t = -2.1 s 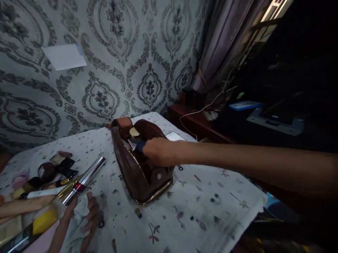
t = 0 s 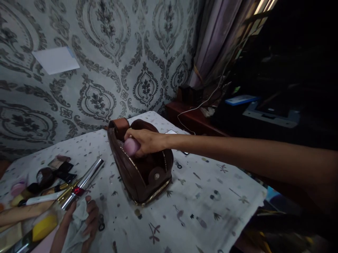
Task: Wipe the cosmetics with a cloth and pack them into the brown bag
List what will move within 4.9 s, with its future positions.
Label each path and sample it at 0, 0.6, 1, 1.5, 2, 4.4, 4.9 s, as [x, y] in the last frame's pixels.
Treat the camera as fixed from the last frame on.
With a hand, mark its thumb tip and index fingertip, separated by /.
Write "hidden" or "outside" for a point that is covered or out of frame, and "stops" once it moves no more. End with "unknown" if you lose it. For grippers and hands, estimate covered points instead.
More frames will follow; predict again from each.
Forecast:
pink round-topped container: [130, 147] [129, 139] [128, 140] [126, 142] hidden [132, 156] [132, 156]
left hand: [81, 204]/[84, 197] [80, 198]/[85, 193] [83, 196]/[88, 191] [85, 201]/[85, 197] [82, 201]/[84, 199] [81, 201]/[86, 198] [80, 201]/[84, 194]
right hand: [137, 156]/[125, 140] [128, 152]/[128, 138] [124, 145]/[130, 141] [126, 152]/[126, 140] [131, 154]/[121, 146] [138, 156]/[132, 152] [142, 159]/[136, 159]

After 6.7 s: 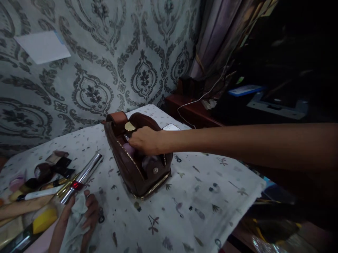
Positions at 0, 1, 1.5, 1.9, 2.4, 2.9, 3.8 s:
white cloth: [76, 221] hidden hidden hidden [76, 219] [78, 214] [74, 230]
round clear-lidded jar: [150, 162] [144, 159] [144, 160] [140, 160] [143, 160] stops
right hand: [141, 150]/[137, 148] [158, 158]/[152, 160] [154, 161]/[148, 160] [146, 164]/[146, 164] [147, 148]/[143, 147] [131, 114]/[131, 119] [143, 226]/[144, 230]

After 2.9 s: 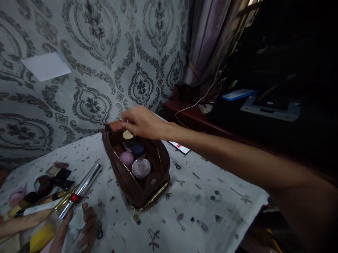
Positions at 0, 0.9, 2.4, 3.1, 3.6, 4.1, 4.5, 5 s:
white cloth: [76, 228] [71, 247] [71, 252] [68, 247] [66, 249] outside outside outside
left hand: [78, 208]/[80, 207] [78, 208]/[81, 214] [78, 216]/[80, 218] [75, 217]/[76, 211] [75, 211]/[78, 209] [67, 225]/[80, 215] [68, 227]/[81, 216] [65, 231]/[81, 217]
right hand: [126, 124]/[127, 128] [136, 241]/[139, 245] unknown

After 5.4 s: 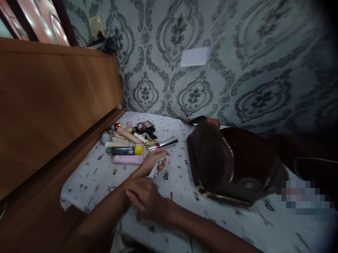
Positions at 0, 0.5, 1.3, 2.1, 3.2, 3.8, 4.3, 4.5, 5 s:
white cloth: [157, 167] [149, 141] [140, 115] [159, 150] [156, 170] [160, 164] [157, 165] [158, 164] [152, 166]
small brown bottle with white cap: [140, 129] [140, 129] [144, 121] [155, 159] [157, 160] [162, 162] [161, 160] [163, 160] [160, 166]
right hand: [128, 192]/[127, 196] [153, 167]/[149, 172] [156, 162]/[153, 166] [152, 168]/[159, 151] [153, 171]/[158, 152] [170, 160]/[157, 153] [169, 160]/[159, 156] [168, 157]/[160, 154] [164, 158]/[157, 156]

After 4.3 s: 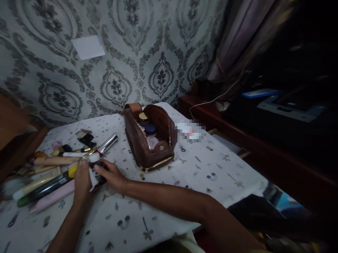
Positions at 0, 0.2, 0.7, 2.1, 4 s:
white cloth: [92, 177] [96, 174] [81, 184] [93, 181] [96, 180]
small brown bottle with white cap: [98, 168] [98, 167] [81, 181] [90, 181] [109, 169]
left hand: [88, 158]/[93, 163] [85, 157]/[93, 160] [70, 160]/[89, 157] [86, 160]/[101, 155] [100, 158]/[102, 158]
right hand: [95, 166]/[92, 166] [95, 163]/[93, 163] [88, 168]/[88, 168] [93, 177]/[95, 168] [100, 176]/[100, 158]

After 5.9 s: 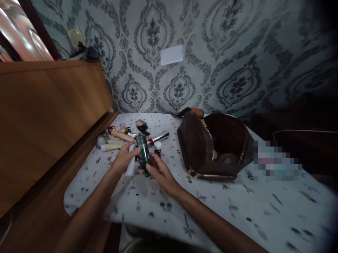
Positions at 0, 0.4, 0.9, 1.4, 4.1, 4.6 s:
white cloth: hidden [135, 165] [128, 163] [140, 166] hidden hidden
dark green bottle: [144, 155] [150, 163] [145, 166] [146, 161] [136, 164] [159, 166]
right hand: [147, 165]/[144, 154] [151, 171]/[149, 160] [148, 174]/[145, 164] [157, 164]/[149, 162] [144, 182]/[150, 164] [186, 184]/[187, 166]

